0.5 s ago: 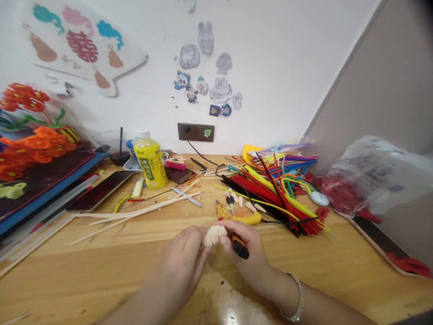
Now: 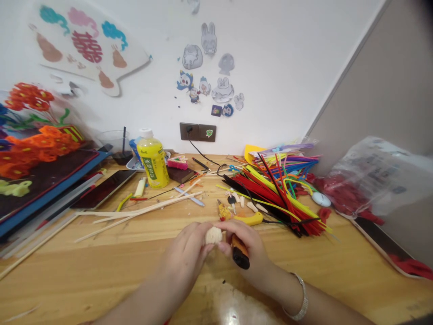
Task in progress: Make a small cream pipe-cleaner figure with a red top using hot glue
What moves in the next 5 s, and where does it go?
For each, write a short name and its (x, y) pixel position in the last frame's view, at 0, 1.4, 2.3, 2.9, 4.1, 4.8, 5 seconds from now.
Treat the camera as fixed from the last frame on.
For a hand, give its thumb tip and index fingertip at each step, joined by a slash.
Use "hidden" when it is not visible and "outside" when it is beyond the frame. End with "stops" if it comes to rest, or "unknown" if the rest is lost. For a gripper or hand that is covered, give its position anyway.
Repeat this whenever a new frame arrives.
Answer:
cream coiled pipe-cleaner figure: (214, 236) (209, 244) (210, 246) (215, 233) (217, 242) (218, 250) (216, 243)
orange and black utility knife: (239, 251) (240, 266) (238, 268) (244, 245) (242, 231) (245, 245) (240, 250)
left hand: (210, 243)/(217, 231) (218, 245)/(226, 240) (222, 245)/(225, 249) (212, 243)/(215, 236) (220, 236)/(223, 243) (221, 242)/(227, 256) (222, 243)/(224, 257)
right hand: (220, 244)/(214, 231) (221, 254)/(209, 236) (221, 255)/(212, 242) (225, 238)/(218, 226) (222, 236)/(213, 227) (221, 253)/(212, 242) (218, 255)/(212, 237)

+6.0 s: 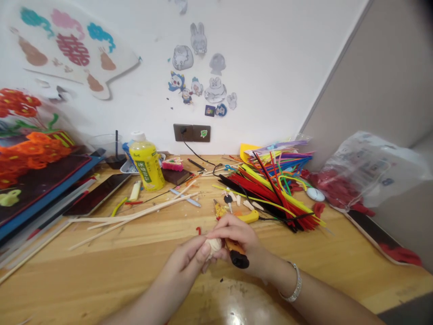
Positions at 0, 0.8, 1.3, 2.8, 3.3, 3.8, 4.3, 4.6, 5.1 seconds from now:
cream coiled pipe-cleaner figure: (213, 246) (210, 248) (211, 248) (205, 237) (201, 233) (208, 230) (212, 233) (212, 234) (202, 228)
orange and black utility knife: (237, 253) (236, 251) (238, 253) (229, 242) (235, 214) (228, 237) (230, 244) (231, 245) (231, 228)
left hand: (218, 243)/(222, 259) (215, 239)/(221, 259) (216, 243)/(220, 261) (206, 224)/(204, 235) (203, 224)/(208, 218) (205, 233)/(209, 221) (206, 238)/(212, 230) (206, 239)/(214, 230) (201, 223)/(201, 220)
right hand: (215, 258)/(205, 240) (215, 253)/(206, 233) (217, 248)/(205, 236) (210, 244)/(219, 237) (227, 215)/(229, 211) (209, 243)/(206, 231) (211, 239)/(207, 229) (213, 238)/(210, 236) (211, 231)/(205, 225)

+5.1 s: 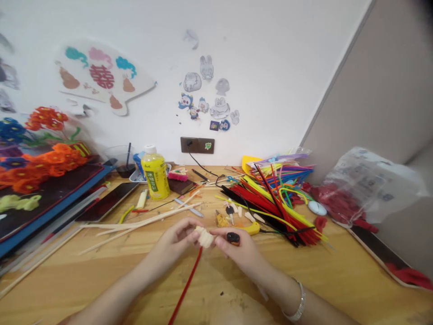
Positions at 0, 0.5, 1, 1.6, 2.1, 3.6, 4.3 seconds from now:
cream coiled pipe-cleaner figure: (205, 237) (214, 239) (215, 242) (205, 240) (219, 247) (206, 238) (199, 236)
orange and black utility knife: (233, 238) (236, 232) (240, 235) (230, 248) (238, 236) (230, 256) (245, 203)
left hand: (205, 232)/(204, 229) (219, 254)/(218, 238) (219, 252)/(220, 238) (205, 230)/(209, 233) (219, 247)/(217, 251) (207, 235)/(210, 221) (197, 231)/(202, 220)
right hand: (213, 240)/(208, 235) (218, 233)/(213, 228) (221, 234)/(216, 232) (212, 251)/(217, 253) (221, 236)/(218, 235) (212, 254)/(213, 257) (254, 212)/(250, 206)

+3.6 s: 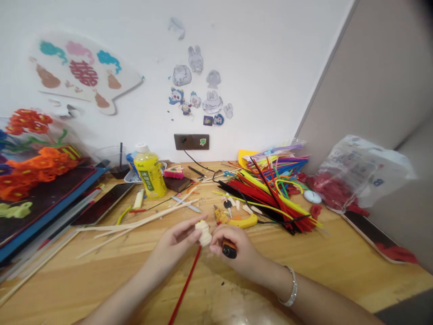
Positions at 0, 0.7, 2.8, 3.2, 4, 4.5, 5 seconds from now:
cream coiled pipe-cleaner figure: (204, 233) (197, 231) (186, 236) (186, 236) (186, 236) (194, 232) (211, 252)
orange and black utility knife: (229, 248) (243, 197) (254, 232) (252, 236) (267, 248) stops
cream pipe cleaner: (137, 223) (137, 223) hidden (174, 206) (254, 230) (260, 262) (262, 214)
cream pipe cleaner: hidden hidden hidden (180, 215) (173, 231) (137, 258) (137, 258)
left hand: (205, 230)/(207, 217) (194, 227)/(199, 216) unknown
right hand: (210, 248)/(211, 251) (251, 205)/(247, 199) (260, 240)/(259, 237) (252, 238)/(254, 233) (287, 175)/(281, 185) (245, 211)/(240, 220) (220, 242)/(215, 247)

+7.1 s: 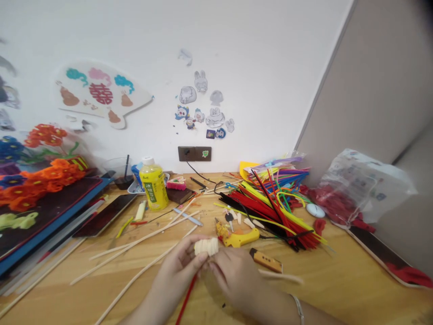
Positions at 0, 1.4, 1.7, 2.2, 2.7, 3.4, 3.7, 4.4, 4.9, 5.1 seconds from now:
cream coiled pipe-cleaner figure: (206, 246) (212, 263) (220, 274) (217, 270) (216, 267) (213, 262) (215, 269) (208, 254) (212, 265) (214, 270)
cream pipe cleaner: (276, 275) (227, 254) (225, 262) (231, 260) (228, 261) hidden hidden (212, 268) (220, 261) (223, 258)
left hand: (211, 252)/(210, 243) (217, 267)/(222, 260) (218, 279)/(226, 270) (218, 281)/(222, 264) (220, 277)/(217, 266) (217, 266)/(216, 257) (219, 274)/(217, 261) (206, 261)/(212, 249) (213, 269)/(220, 261) (215, 274)/(224, 265)
right hand: (212, 262)/(209, 264) (215, 257)/(216, 261) (220, 266)/(223, 265) (236, 252)/(223, 265) (220, 260)/(219, 275) (211, 265)/(206, 279) (210, 271)/(204, 283) (209, 286)/(210, 277) (221, 265)/(224, 266) (221, 259)/(224, 261)

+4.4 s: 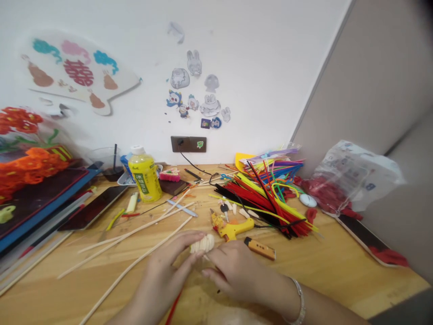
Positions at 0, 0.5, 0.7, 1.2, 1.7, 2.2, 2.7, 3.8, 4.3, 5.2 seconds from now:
cream coiled pipe-cleaner figure: (202, 245) (206, 255) (209, 259) (206, 251) (202, 242) (202, 243) (203, 246) (210, 262) (201, 242) (205, 250)
cream pipe cleaner: (207, 257) (215, 251) (218, 248) (211, 254) (205, 259) (206, 255) hidden (217, 250) hidden hidden
left hand: (200, 251)/(207, 240) (208, 258)/(215, 251) (209, 264)/(219, 255) (205, 257)/(209, 244) (201, 247)/(203, 236) (201, 246)/(204, 236) (203, 248)/(207, 238) (210, 265)/(216, 254) (203, 245)/(203, 235) (206, 253)/(210, 245)
right hand: (204, 275)/(205, 266) (215, 255)/(219, 255) (216, 249)/(219, 250) (210, 243)/(213, 254) (201, 268)/(208, 280) (212, 254)/(209, 259) (214, 253)/(208, 257) (215, 247)/(217, 250) (203, 246)/(207, 259) (216, 250)/(213, 256)

